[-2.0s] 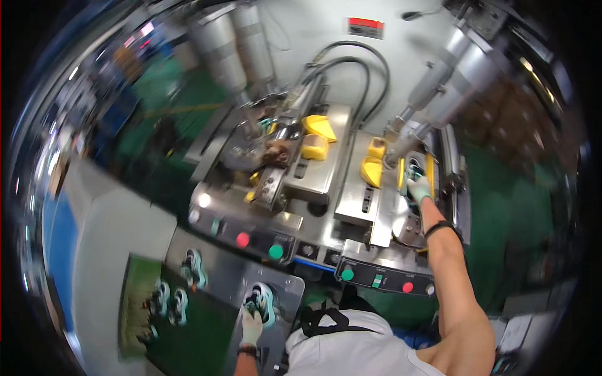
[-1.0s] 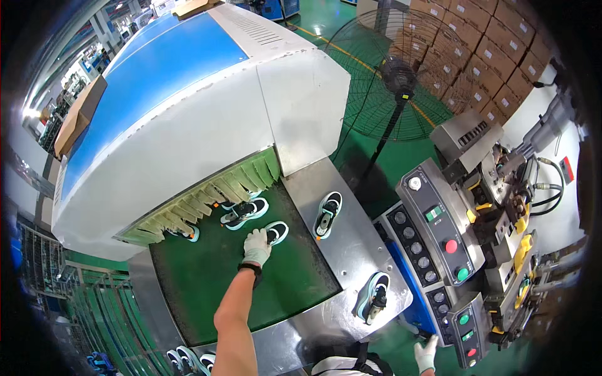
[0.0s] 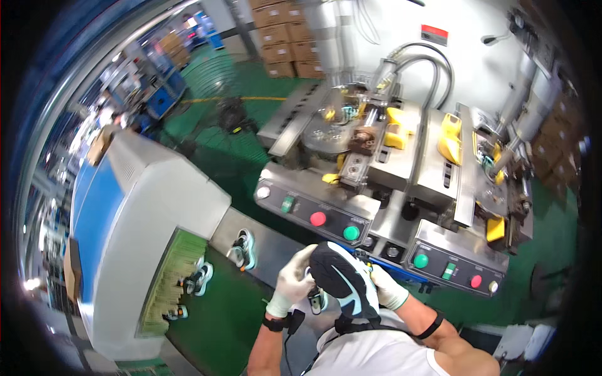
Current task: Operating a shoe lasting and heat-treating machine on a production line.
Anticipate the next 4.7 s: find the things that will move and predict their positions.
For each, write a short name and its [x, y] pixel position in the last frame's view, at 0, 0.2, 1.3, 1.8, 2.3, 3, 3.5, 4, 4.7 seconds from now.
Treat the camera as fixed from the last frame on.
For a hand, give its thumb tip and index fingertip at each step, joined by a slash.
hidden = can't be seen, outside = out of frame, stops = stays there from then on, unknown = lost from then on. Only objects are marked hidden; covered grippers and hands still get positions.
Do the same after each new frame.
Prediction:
black and turquoise sneaker: [317, 298] [317, 298] [317, 298] [317, 298] [317, 298] [317, 298] [313, 292] [334, 291] hidden
black and turquoise sneaker: [349, 113] [349, 113] [337, 136] [306, 171] [274, 291] [291, 302] [294, 297] [307, 291] [496, 375]
black and turquoise sneaker: [344, 280] [389, 252] [418, 225] [362, 168] [363, 137] [342, 134] [342, 134] hidden hidden
left hand: [320, 272]/[317, 249] [326, 255]/[321, 237] [329, 137]/[322, 132] [283, 185]/[284, 181] [272, 306]/[258, 300] [300, 315]/[291, 308] [308, 311]/[290, 303] [313, 305]/[305, 298] outside/[495, 367]
right hand: [372, 275]/[346, 267] [417, 258]/[389, 244] [428, 247]/[414, 230] [369, 180]/[364, 173] [354, 140]/[367, 137] [325, 182]/[333, 159] [322, 290]/[323, 275] [335, 293]/[341, 285] unknown

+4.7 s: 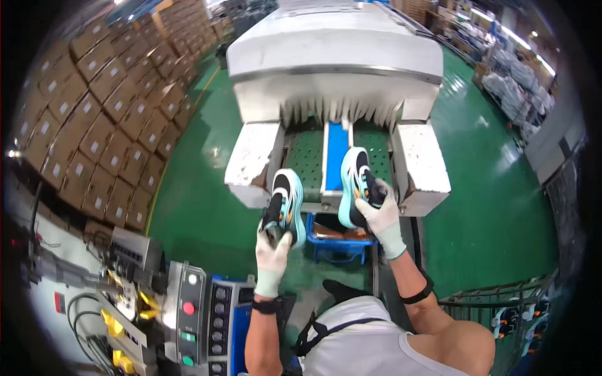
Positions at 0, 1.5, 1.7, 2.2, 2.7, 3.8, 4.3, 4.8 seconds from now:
black and turquoise sneaker: [126, 275] [126, 275] [126, 275] [126, 275] [126, 275] [142, 286] outside outside
black and turquoise sneaker: outside outside outside outside outside [170, 278] [148, 271] [142, 287]
left hand: [288, 236]/[273, 218] outside outside outside outside [140, 296]/[142, 294] outside outside
right hand: [359, 202]/[379, 181] [285, 309]/[279, 300] [280, 319]/[274, 309] outside outside/[242, 375] [190, 280]/[193, 277] [150, 276]/[151, 264] [151, 296]/[140, 283]

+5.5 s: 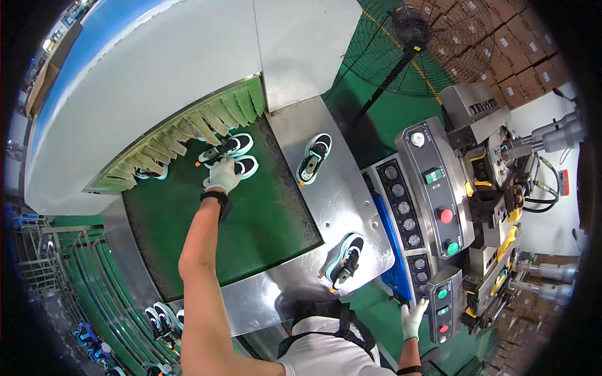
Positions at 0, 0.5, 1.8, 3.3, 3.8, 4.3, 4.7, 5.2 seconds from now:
black and turquoise sneaker: [344, 260] [344, 260] [344, 260] [344, 260] [344, 260] [344, 260] [354, 248] [410, 317]
black and turquoise sneaker: hidden hidden [491, 156] [344, 233] [307, 256] [322, 243] [329, 243] [396, 286]
black and turquoise sneaker: [232, 170] [288, 250] [500, 276] [483, 158] [470, 151] [503, 172] [503, 172] hidden
left hand: [237, 175]/[232, 163] [282, 248]/[275, 242] [481, 157]/[479, 138] [324, 242]/[315, 224] [313, 265]/[306, 252] [321, 264]/[314, 249] [322, 265]/[312, 246] [377, 300]/[379, 288]
right hand: [405, 308]/[425, 297] [385, 303]/[396, 298] [479, 291]/[475, 270] [469, 149]/[471, 151] [473, 139]/[472, 142] [406, 242]/[425, 222] [338, 251]/[356, 240] [400, 316]/[406, 309]

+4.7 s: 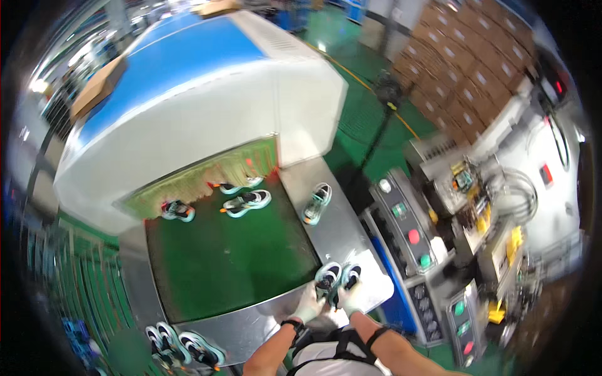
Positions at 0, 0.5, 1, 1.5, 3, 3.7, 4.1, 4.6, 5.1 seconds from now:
black and turquoise sneaker: [349, 281] [412, 333] hidden hidden hidden hidden hidden hidden hidden
black and turquoise sneaker: [326, 281] [392, 309] outside outside hidden hidden hidden hidden hidden
black and turquoise sneaker: [509, 278] [509, 278] [509, 278] [509, 278] [509, 278] [509, 278] [509, 278] [487, 276] [497, 284]
black and turquoise sneaker: [177, 211] hidden hidden hidden [172, 220] [288, 281] [459, 327] [467, 368] [487, 340]
left hand: [321, 300]/[311, 284] [375, 323]/[375, 313] outside outside [166, 218]/[162, 216] [273, 277]/[273, 274] [466, 318]/[481, 308] [483, 282]/[482, 269] [493, 272]/[489, 271]
right hand: [335, 287]/[351, 278] [400, 334]/[407, 331] unknown

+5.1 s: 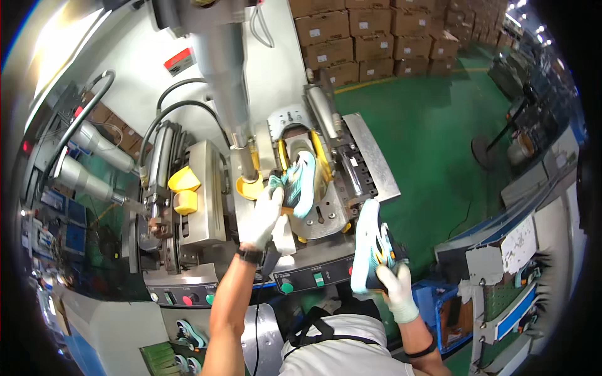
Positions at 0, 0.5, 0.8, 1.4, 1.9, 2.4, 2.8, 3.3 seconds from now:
black and turquoise sneaker: [297, 183] [249, 337] [252, 340] stops
black and turquoise sneaker: [373, 247] [304, 157] [317, 149] [319, 137] stops
black and turquoise sneaker: [199, 372] [199, 372] [199, 372] [199, 372] [211, 366] [243, 364] [239, 326] [241, 277]
left hand: [273, 194]/[275, 191] [243, 351]/[239, 342] [260, 346]/[250, 342] [226, 359]/[219, 356] [218, 369]/[211, 369] [238, 369]/[235, 361] [207, 328]/[196, 314] [162, 249]/[152, 238]
right hand: [375, 269]/[371, 258] [296, 166]/[313, 157] [306, 158]/[314, 153] [313, 277]/[298, 256] [328, 308]/[317, 292] [255, 354]/[260, 348] [252, 327]/[246, 317] [256, 290]/[244, 273]

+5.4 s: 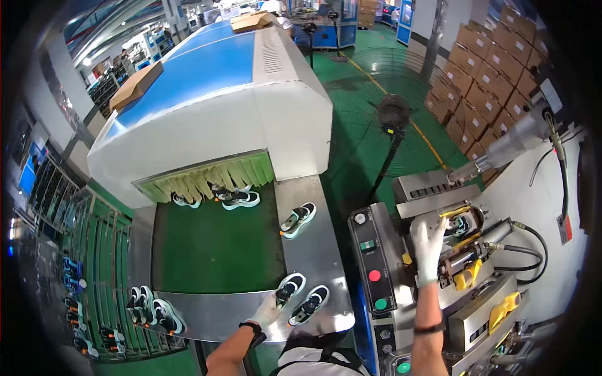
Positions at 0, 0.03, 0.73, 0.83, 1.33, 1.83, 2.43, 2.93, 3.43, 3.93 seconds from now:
black and turquoise sneaker: [309, 305] [309, 305] [315, 299] [312, 293] outside hidden hidden hidden hidden hidden
black and turquoise sneaker: [288, 290] [288, 291] [298, 285] [293, 281] [352, 375] hidden hidden hidden hidden hidden
black and turquoise sneaker: [186, 199] [186, 199] [186, 199] [186, 199] [186, 199] [186, 199] [186, 199] [186, 199] [193, 192] [204, 227]
left hand: [283, 304]/[284, 294] [284, 304]/[285, 294] [298, 304]/[294, 285] [291, 299]/[289, 280] [329, 366]/[340, 361] unknown
right hand: [424, 227]/[441, 221] [411, 239]/[438, 225] [310, 303]/[324, 299] [310, 299]/[321, 301] outside unknown

